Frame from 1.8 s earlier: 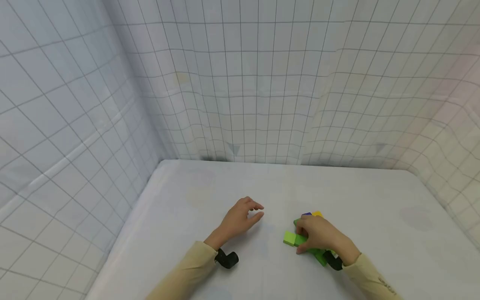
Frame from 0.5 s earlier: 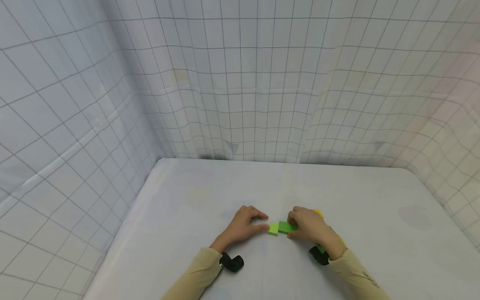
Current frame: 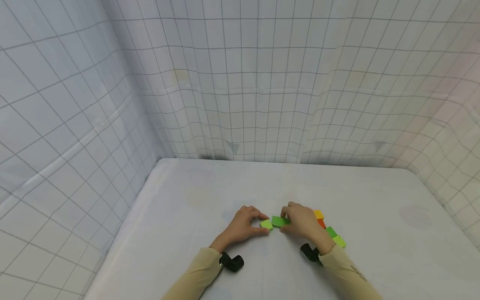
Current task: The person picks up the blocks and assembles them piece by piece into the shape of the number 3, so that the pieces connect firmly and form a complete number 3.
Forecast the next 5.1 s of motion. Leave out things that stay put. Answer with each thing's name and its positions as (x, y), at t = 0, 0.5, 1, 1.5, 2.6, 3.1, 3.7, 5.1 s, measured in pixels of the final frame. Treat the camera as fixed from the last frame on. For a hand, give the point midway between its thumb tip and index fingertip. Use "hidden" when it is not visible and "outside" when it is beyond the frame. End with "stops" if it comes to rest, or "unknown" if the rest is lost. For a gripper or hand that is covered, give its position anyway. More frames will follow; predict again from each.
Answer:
lime square block: (266, 225) (263, 228) (263, 228) (262, 228) (281, 219) stops
long green block: (281, 222) (275, 218) (266, 216) stops
left hand: (261, 225) (257, 217) (254, 214) (254, 215) stops
right hand: (274, 225) (267, 220) (257, 217) (256, 231) (275, 221) (273, 219) (272, 220) (265, 220)

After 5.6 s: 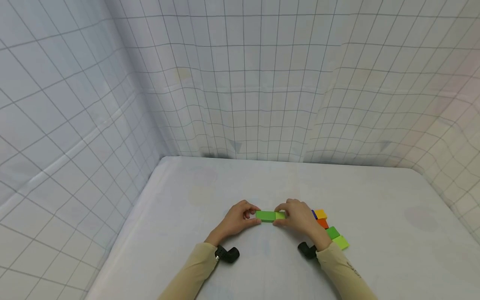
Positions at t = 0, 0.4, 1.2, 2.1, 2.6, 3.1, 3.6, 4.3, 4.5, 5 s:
green square block: hidden (300, 216) (297, 212) (287, 207) (283, 207) stops
right hand: (266, 219) (285, 206) (289, 212) (284, 207) (280, 208) (277, 211) (273, 214) (272, 215) (272, 215) (292, 213)

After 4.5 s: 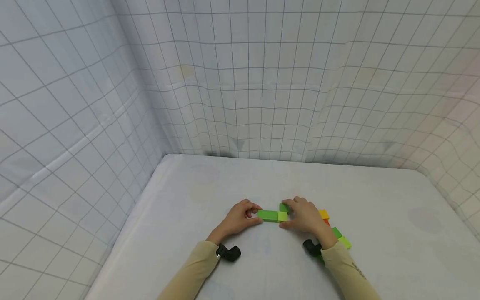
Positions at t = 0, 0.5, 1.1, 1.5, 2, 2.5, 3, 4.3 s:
blue square block: hidden (311, 214) (312, 214) (312, 214) (305, 216) (300, 224) (295, 227) (288, 226)
right hand: (274, 213) (294, 213) (303, 217) (305, 216) (300, 217) (294, 227) (290, 230) (284, 229)

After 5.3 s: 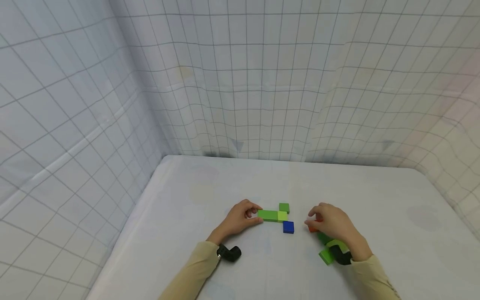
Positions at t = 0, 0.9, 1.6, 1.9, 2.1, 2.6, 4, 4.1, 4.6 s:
dark green square block: (324, 238) (324, 238) (330, 235) (331, 237) (332, 237) (328, 238) (299, 244) (297, 244) (295, 243)
right hand: (299, 221) (306, 230) (321, 236) (322, 239) (323, 239) (315, 240) (292, 247) stops

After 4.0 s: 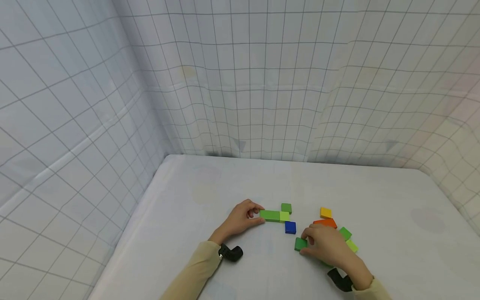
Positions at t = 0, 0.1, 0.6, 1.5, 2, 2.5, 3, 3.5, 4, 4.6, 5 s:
dark green square block: (301, 244) (299, 244) (297, 244) (291, 240) stops
long orange block: (325, 223) (325, 223) (325, 223) (325, 223) (325, 223) (325, 223) (323, 225) (319, 230) (316, 244) (313, 253) (306, 266)
right hand: (294, 247) (293, 247) (292, 249) (286, 245) (286, 245) (290, 244) (312, 228) (310, 233) (306, 247) (308, 256) (300, 268)

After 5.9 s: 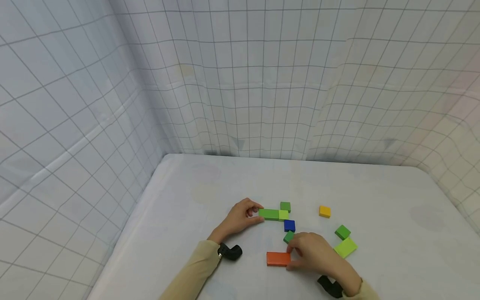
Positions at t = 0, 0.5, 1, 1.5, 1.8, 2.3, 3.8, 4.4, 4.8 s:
long orange block: (278, 259) (271, 249) (271, 242) stops
yellow square block: (325, 211) (325, 211) (325, 211) (325, 211) (325, 211) (325, 211) (324, 211) (320, 221) (313, 237)
right hand: (279, 261) (272, 252) (271, 245) (273, 245) (273, 245) (273, 245) (311, 214) (314, 224) (306, 240)

